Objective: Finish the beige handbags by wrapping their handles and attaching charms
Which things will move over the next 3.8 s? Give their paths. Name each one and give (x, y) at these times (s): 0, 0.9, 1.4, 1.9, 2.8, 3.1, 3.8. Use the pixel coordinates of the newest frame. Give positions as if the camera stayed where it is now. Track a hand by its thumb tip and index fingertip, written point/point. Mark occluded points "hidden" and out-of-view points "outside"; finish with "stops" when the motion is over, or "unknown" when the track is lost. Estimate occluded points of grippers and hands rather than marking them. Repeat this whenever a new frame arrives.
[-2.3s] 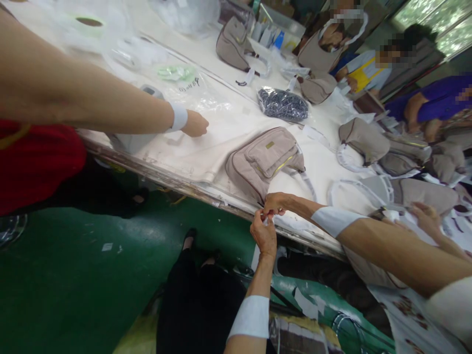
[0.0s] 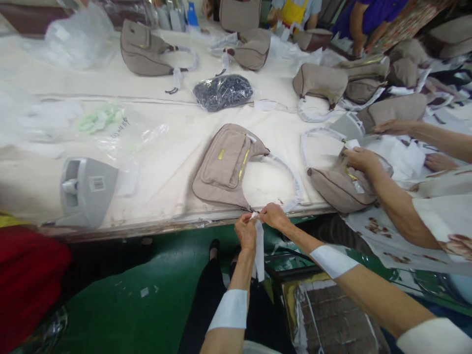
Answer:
white wrapping paper strip: (259, 246) (253, 245) (250, 246) (245, 246) (242, 244) (238, 240) (238, 240)
left hand: (256, 217)/(255, 215) (256, 219)/(253, 214) (255, 220)/(252, 215) (251, 218)/(249, 215) (246, 217)/(245, 214) (244, 214)/(243, 211) (239, 220)/(240, 215)
right hand: (260, 217)/(261, 221) (261, 216)/(259, 223) (258, 218)/(254, 221) (251, 216)/(250, 218) (246, 216)/(244, 217) stops

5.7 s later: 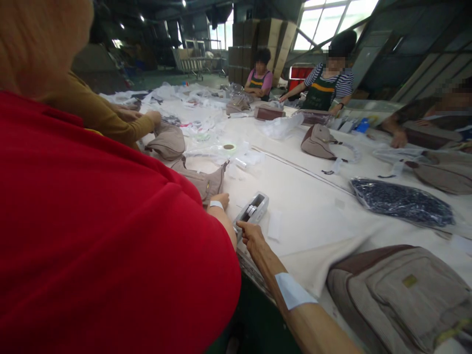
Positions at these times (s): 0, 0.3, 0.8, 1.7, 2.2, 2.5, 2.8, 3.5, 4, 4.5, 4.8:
right hand: (237, 222)/(244, 225) (233, 225)/(239, 229) (227, 255)/(226, 258) outside outside outside outside outside outside outside outside

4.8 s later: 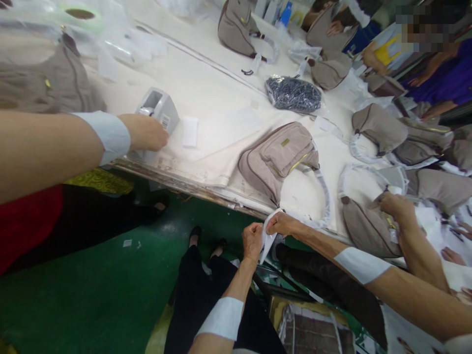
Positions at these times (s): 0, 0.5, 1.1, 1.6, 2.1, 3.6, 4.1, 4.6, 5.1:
white wrapping paper strip: (267, 236) (269, 236) (270, 235) (273, 235) (271, 233) (267, 225) stops
piece of clear tape: hidden hidden hidden hidden hidden (283, 269) (319, 296) (291, 278) (269, 233)
left hand: (262, 226)/(266, 229) (264, 226)/(268, 230) (264, 226)/(268, 233) (266, 225)/(270, 233) (275, 236)/(273, 228) (285, 265)/(285, 273) (315, 282)/(312, 295) (293, 263)/(290, 272) (267, 226)/(265, 228)
right hand: (269, 233)/(269, 234) (270, 235)/(271, 236) (274, 236)/(273, 237) (275, 233)/(276, 236) (269, 224)/(270, 227) (283, 263)/(277, 269) (305, 261)/(293, 258) (293, 281)/(290, 281) (276, 238)/(274, 241)

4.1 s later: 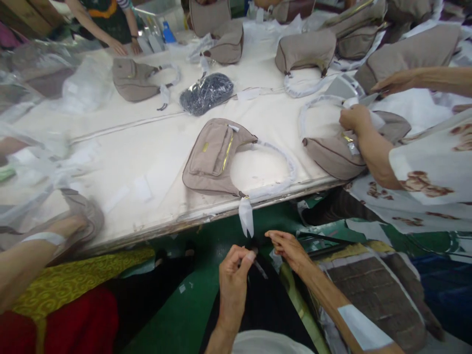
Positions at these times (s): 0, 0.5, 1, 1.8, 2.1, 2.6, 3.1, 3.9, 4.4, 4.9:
piece of clear tape: (258, 264) (244, 259) (240, 225) (240, 228) (241, 225) (243, 222) hidden hidden hidden hidden
left hand: (250, 255)/(254, 267) (237, 247)/(240, 256) (235, 220)/(237, 222) (233, 222)/(236, 223) (236, 222)/(237, 222) (235, 219)/(238, 220) (236, 217)/(239, 219) (247, 217)/(246, 220) (238, 219)/(238, 218) (245, 219)/(243, 218)
right hand: (268, 232)/(263, 235) (250, 260)/(249, 261) (248, 225)/(248, 228) (245, 230)/(244, 231) (248, 225)/(248, 226) (248, 220)/(248, 222) (249, 219)/(251, 223) (246, 220)/(246, 219) stops

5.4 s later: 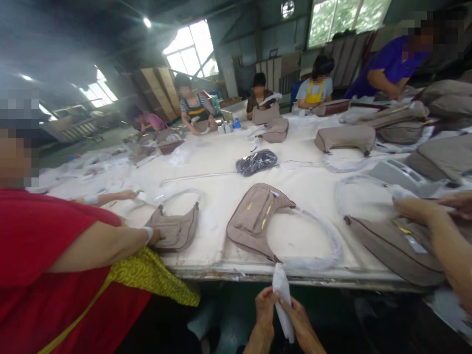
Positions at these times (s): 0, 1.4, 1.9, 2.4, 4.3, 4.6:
beige handbag with wrapped handle: (254, 216) (254, 216) (254, 216) (254, 216) (255, 206) (256, 205)
white wrapping paper strip: (282, 298) (275, 270) stops
left hand: (279, 294)/(278, 290) (204, 228)/(206, 230) unknown
right hand: (279, 298)/(276, 295) (217, 224)/(219, 224) (309, 278)/(312, 275) (303, 280)/(303, 281) (295, 243)/(295, 250) (291, 245)/(292, 251)

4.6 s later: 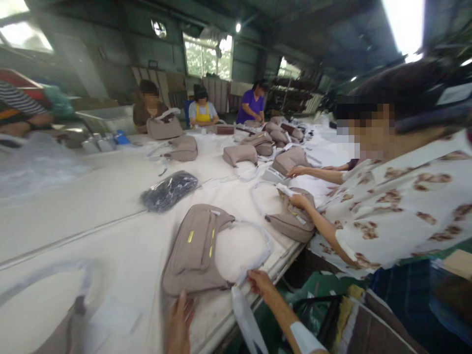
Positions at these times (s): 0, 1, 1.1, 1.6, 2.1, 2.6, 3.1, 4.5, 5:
beige handbag with wrapped handle: (195, 249) (204, 245) (205, 245) (203, 244) (202, 236) (222, 259) (179, 309) (216, 269) (209, 238)
white wrapping paper strip: (247, 320) (252, 331) (252, 330) (254, 320) (261, 269) (261, 278) outside (209, 344) (217, 326)
left hand: (186, 298)/(189, 297) (239, 289)/(238, 291) (240, 288)/(238, 291) (239, 283)/(237, 286) (221, 259)/(220, 261) (147, 200)/(157, 203) (122, 217)/(137, 221) (198, 269)/(201, 268) (211, 275)/(213, 271)
right hand: (245, 271)/(248, 277) (247, 269)/(249, 279) (246, 265)/(250, 274) (236, 268)/(238, 270) (216, 221)/(212, 233) (143, 230)/(163, 230) (114, 204)/(110, 207) (182, 195)/(167, 180) (191, 181)/(190, 186)

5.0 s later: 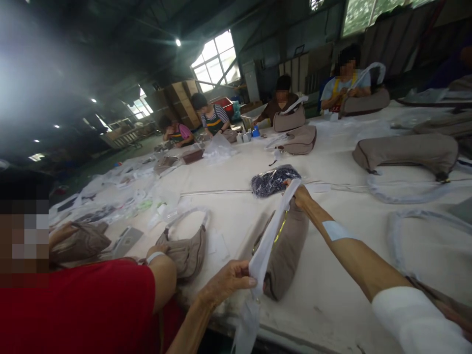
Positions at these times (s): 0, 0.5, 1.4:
beige handbag with wrapped handle: (280, 246) (277, 255) (272, 302)
white wrapping paper strip: (247, 325) (289, 283) (306, 326)
left hand: (257, 282)/(264, 280) (271, 227)/(272, 227) (273, 233)/(274, 227)

